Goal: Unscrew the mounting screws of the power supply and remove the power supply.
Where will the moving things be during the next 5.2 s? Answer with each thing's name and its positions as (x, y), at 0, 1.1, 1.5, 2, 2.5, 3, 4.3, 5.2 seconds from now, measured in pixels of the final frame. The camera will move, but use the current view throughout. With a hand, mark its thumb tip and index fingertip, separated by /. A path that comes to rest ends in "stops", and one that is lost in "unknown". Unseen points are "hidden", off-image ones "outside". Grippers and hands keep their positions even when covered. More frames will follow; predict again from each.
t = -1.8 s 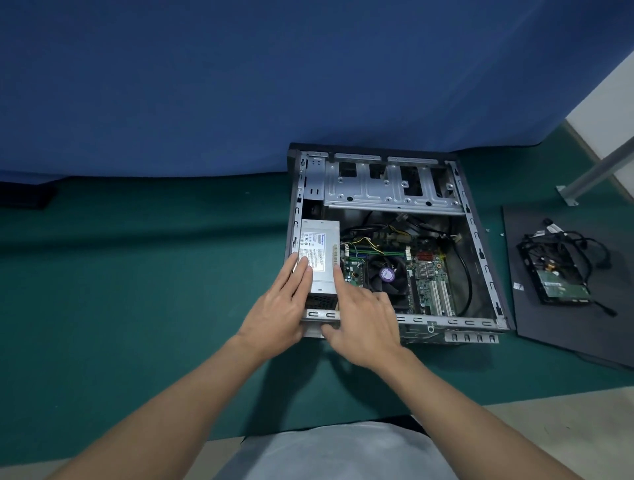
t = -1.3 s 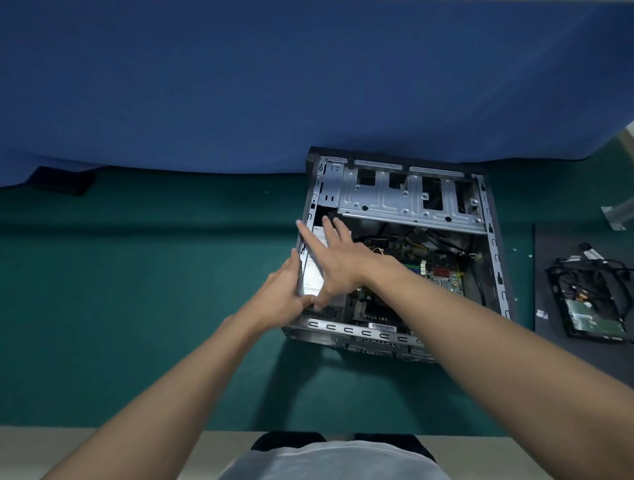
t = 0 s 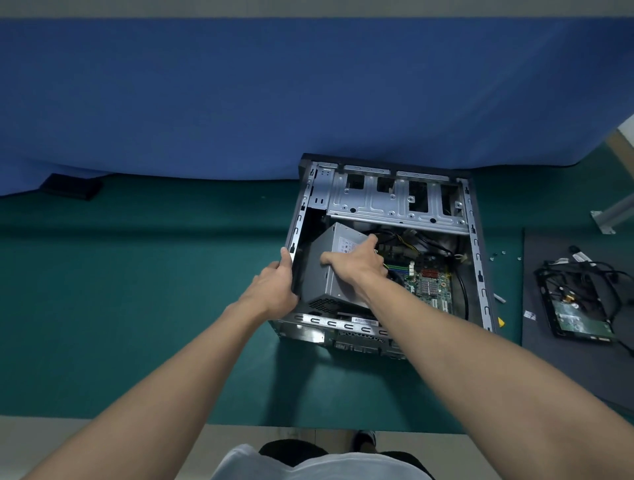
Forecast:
grey metal power supply with cables: (335, 265) (456, 186) (470, 196) (563, 215) (632, 297) outside outside outside
yellow-handled screwdriver: (500, 322) (500, 322) (500, 322) (500, 322) (500, 322) (500, 322) (500, 322) (489, 301)
left hand: (295, 294)/(284, 244) (387, 135)/(425, 170) (501, 160)/(459, 193) (573, 274)/(553, 183) (579, 340)/outside outside outside (489, 277)/(492, 236)
right hand: (320, 257)/(365, 241) (510, 178)/(481, 188) (519, 193)/(476, 194) outside/(570, 199) outside outside outside (494, 302)/(496, 303)

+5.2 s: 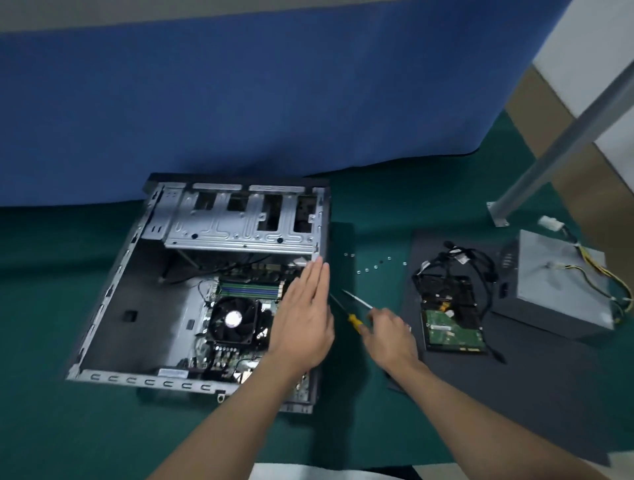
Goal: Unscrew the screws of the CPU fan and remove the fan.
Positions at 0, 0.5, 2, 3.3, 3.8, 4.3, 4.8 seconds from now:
yellow-handled screwdriver: (355, 321) (359, 304) (270, 290) (254, 301) (254, 294) stops
left hand: (326, 305)/(324, 259) (329, 301)/(322, 262) (252, 336)/(257, 290) (252, 338)/(253, 286) stops
right hand: (359, 321)/(367, 320) (359, 312)/(367, 320) (264, 278)/(272, 278) (247, 296)/(261, 299) (254, 280)/(259, 295) (244, 294)/(253, 301) (255, 288)/(258, 295)

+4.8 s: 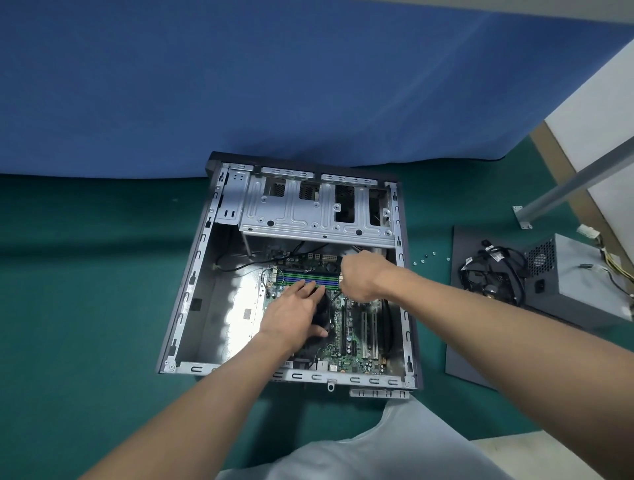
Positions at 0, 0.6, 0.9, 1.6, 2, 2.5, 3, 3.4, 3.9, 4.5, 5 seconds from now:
right hand: (348, 278)/(355, 285) (357, 278)/(352, 281) (343, 282)/(350, 287) (344, 280)/(349, 288) (351, 277)/(352, 288) (337, 289)/(357, 289) (346, 285)/(352, 287) (355, 279)/(353, 281) (334, 288)/(356, 285) (343, 281)/(355, 281) (341, 284)/(350, 288)

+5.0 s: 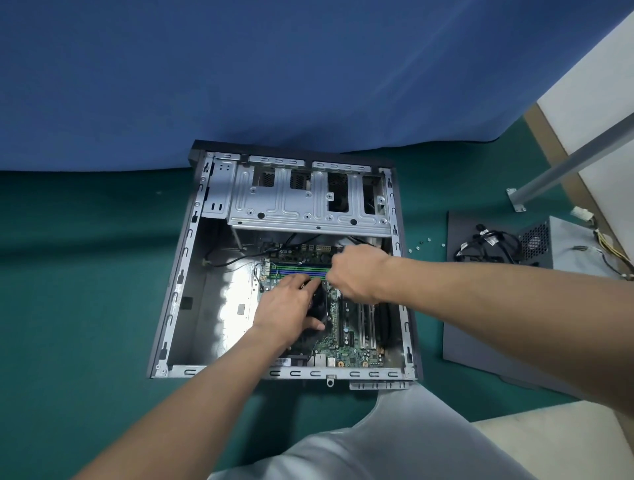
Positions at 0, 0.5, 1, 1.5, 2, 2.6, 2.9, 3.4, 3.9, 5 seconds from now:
yellow-handled screwdriver: (335, 280) (348, 280) (335, 275) (342, 277) (341, 277) (342, 279) (339, 279) (337, 279) (343, 277) (337, 282)
right hand: (337, 277)/(346, 280) (349, 271)/(347, 277) (321, 273)/(342, 275) (344, 267)/(356, 269) (342, 270)/(352, 275) (343, 272)/(346, 280) (338, 277)/(350, 276) (336, 273)/(346, 281) (351, 269)/(355, 279) (341, 278)/(341, 275)

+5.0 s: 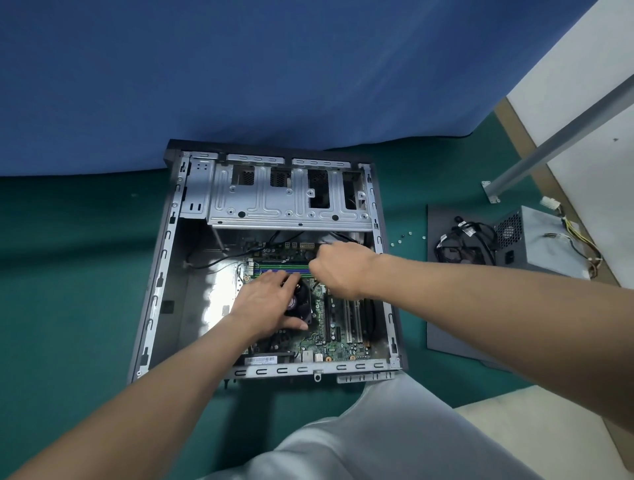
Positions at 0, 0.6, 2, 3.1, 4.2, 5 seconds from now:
yellow-handled screwdriver: (321, 278) (346, 294) (335, 299) (330, 302) (315, 304) (314, 301)
left hand: (311, 324)/(299, 269) (316, 328)/(307, 271) (321, 324)/(306, 275) (316, 322)/(302, 271) (316, 322)/(302, 273) (315, 323)/(298, 283)
right hand: (324, 274)/(325, 271) (331, 293)/(339, 303) (323, 280)/(343, 302) (328, 295)/(331, 308) (311, 308)/(323, 308) (310, 299)/(315, 300)

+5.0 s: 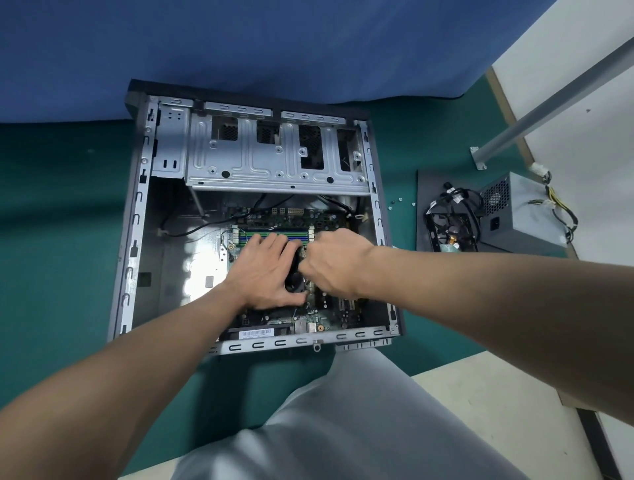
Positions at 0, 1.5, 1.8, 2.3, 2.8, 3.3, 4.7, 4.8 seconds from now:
yellow-handled screwdriver: (311, 269) (309, 276) (320, 274) (316, 270) (301, 279) (317, 271) (318, 272) (309, 274)
right hand: (308, 267)/(312, 268) (299, 280)/(319, 283) (312, 269)/(311, 276) (308, 256)/(322, 267) (297, 278)/(297, 271) (316, 263)/(330, 267) (322, 266)/(327, 273) (309, 271)/(312, 273)

